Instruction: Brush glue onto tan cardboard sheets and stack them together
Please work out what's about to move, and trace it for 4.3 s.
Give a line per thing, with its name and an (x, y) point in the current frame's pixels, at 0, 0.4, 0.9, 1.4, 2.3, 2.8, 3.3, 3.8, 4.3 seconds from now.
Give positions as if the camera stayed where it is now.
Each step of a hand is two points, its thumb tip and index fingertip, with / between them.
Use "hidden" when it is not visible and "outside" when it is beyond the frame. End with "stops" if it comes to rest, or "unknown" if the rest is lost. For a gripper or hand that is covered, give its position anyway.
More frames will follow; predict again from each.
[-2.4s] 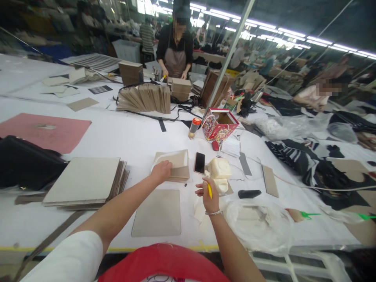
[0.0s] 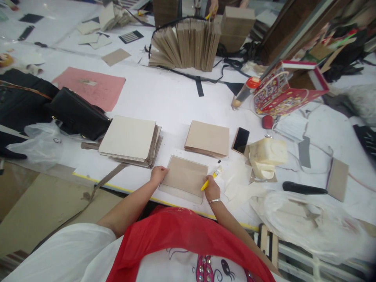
yellow glue brush: (209, 182) (208, 181) (208, 180) (209, 180) (215, 189) (199, 168) (211, 168) (233, 188) (230, 182)
left hand: (168, 169)/(167, 173) (169, 170)/(167, 173) (169, 170)/(167, 173) (166, 170)/(163, 170) (174, 187)/(172, 174) (175, 184)/(178, 177) stops
right hand: (206, 180)/(206, 179) (206, 181)/(206, 179) (206, 181)/(205, 179) (206, 181)/(208, 178) (212, 188)/(212, 184) (197, 166)/(195, 166) (210, 166)/(208, 167) (228, 185)/(228, 181) (229, 183)/(227, 180)

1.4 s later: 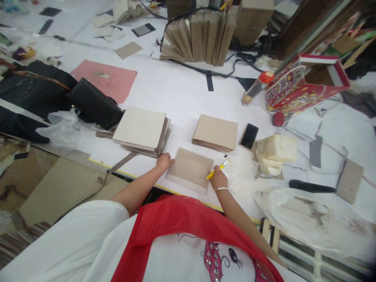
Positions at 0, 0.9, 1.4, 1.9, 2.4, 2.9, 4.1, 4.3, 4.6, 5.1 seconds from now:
yellow glue brush: (215, 172) (220, 180) (207, 159) (217, 160) (238, 180) (235, 175) (248, 177) (252, 178) (244, 176) (226, 166)
thin white strip: hidden hidden hidden hidden hidden hidden (244, 171) (245, 176) (228, 178) (204, 158)
left hand: (174, 160)/(171, 160) (180, 176)/(179, 164) (182, 173)/(185, 167) (182, 173)/(185, 167) (184, 174)/(186, 168) (184, 174)/(186, 167) (215, 177)/(219, 164) (233, 179)/(230, 174) (227, 181)/(221, 181) (189, 159)/(186, 161)
right hand: (211, 172)/(214, 170) (218, 179)/(217, 175) (205, 156)/(202, 157) (217, 158)/(215, 159) (234, 176)/(233, 173) (234, 176)/(232, 173) (239, 176)/(241, 171) (245, 179)/(245, 174) (233, 175)/(239, 172) (219, 162)/(223, 162)

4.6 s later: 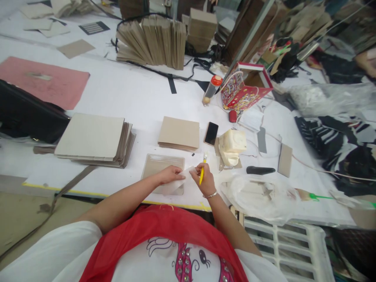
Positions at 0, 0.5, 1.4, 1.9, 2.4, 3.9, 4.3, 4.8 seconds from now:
yellow glue brush: (203, 172) (190, 164) (184, 161) (195, 169) (189, 171) (204, 169) (175, 126) (205, 118)
thin white strip: (181, 177) (164, 160) (162, 157) (165, 158) (165, 158) hidden hidden hidden
off-white panel: (91, 136) (91, 136) (91, 136) (91, 136) (91, 136) (168, 174) (168, 178) (168, 178)
left hand: (187, 179)/(184, 180) (154, 163)/(151, 166) (151, 159)/(148, 164) (147, 167)/(145, 161) (105, 162)/(92, 146) (157, 185)/(160, 176) (184, 154)/(186, 141) (184, 152)/(186, 143)
right hand: (193, 172)/(199, 168) (183, 162)/(187, 161) (179, 160)/(181, 159) (189, 167)/(193, 166) (182, 171)/(184, 166) (198, 164)/(199, 158) (170, 125)/(170, 127) (201, 114)/(200, 118)

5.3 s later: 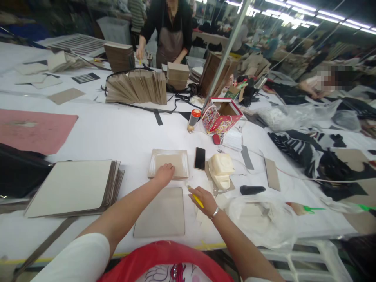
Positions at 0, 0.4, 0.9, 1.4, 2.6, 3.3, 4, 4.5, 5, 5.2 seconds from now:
yellow glue brush: (196, 198) (206, 203) (202, 216) (195, 206) (183, 214) (183, 212) (187, 207) (160, 191) (208, 204) (216, 222)
tan cardboard sheet: (169, 162) (169, 162) (168, 162) (162, 174) (160, 206) (161, 205) (160, 206) stops
left hand: (173, 176)/(173, 170) (168, 177)/(170, 170) (165, 177)/(169, 176) (157, 200)/(156, 187) (137, 211)/(136, 216) (139, 211)/(135, 218) (138, 211)/(138, 207) (149, 220)/(152, 212) stops
right hand: (192, 195)/(189, 189) (202, 198)/(200, 194) (196, 209)/(196, 207) (187, 199)/(191, 198) (180, 211)/(180, 211) (183, 214)/(181, 211) (179, 204)/(184, 197) (157, 190)/(156, 190) (202, 200)/(202, 196) (212, 218)/(212, 213)

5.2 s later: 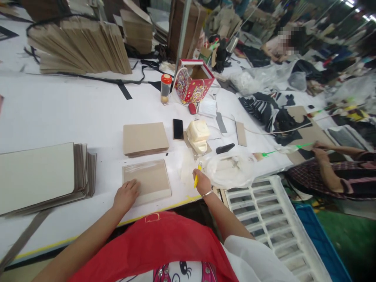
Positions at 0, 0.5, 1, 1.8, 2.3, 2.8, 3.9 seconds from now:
yellow glue brush: (197, 177) (187, 183) (193, 180) (216, 167) (196, 162) (166, 161) (164, 159)
thin white strip: hidden hidden hidden (198, 166) (170, 168) (143, 165) (142, 164)
left hand: (138, 191)/(139, 184) (139, 191)/(141, 185) (153, 189)/(154, 179) (189, 171)/(188, 174) (158, 173)/(157, 175) (128, 171)/(127, 176) (127, 168)/(125, 173)
right hand: (193, 175)/(193, 171) (187, 182)/(184, 179) (191, 179)/(189, 177) (212, 164)/(210, 160) (188, 161)/(192, 156) (162, 161)/(164, 157) (160, 161)/(160, 157)

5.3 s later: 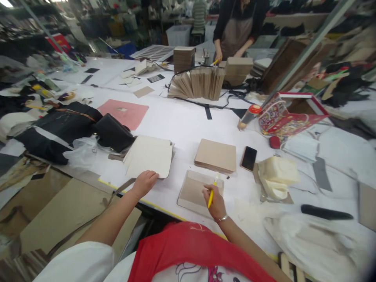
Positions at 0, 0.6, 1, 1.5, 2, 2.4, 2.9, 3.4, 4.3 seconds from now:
yellow glue brush: (211, 195) (225, 204) (256, 188) (211, 143) (247, 143) (242, 183) (210, 151) (232, 157) (245, 176)
off-white panel: (149, 157) (200, 194) stops
left hand: (155, 179)/(158, 177) (193, 215)/(198, 208) (199, 208)/(202, 198) (219, 176)/(221, 164) stops
right hand: (203, 191)/(204, 186) (220, 204)/(222, 200) (254, 181)/(250, 176) (206, 141)/(207, 145) (243, 139)/(240, 143) (237, 178)/(234, 174) (208, 153)/(207, 151) (228, 156)/(225, 151) (238, 174)/(238, 170)

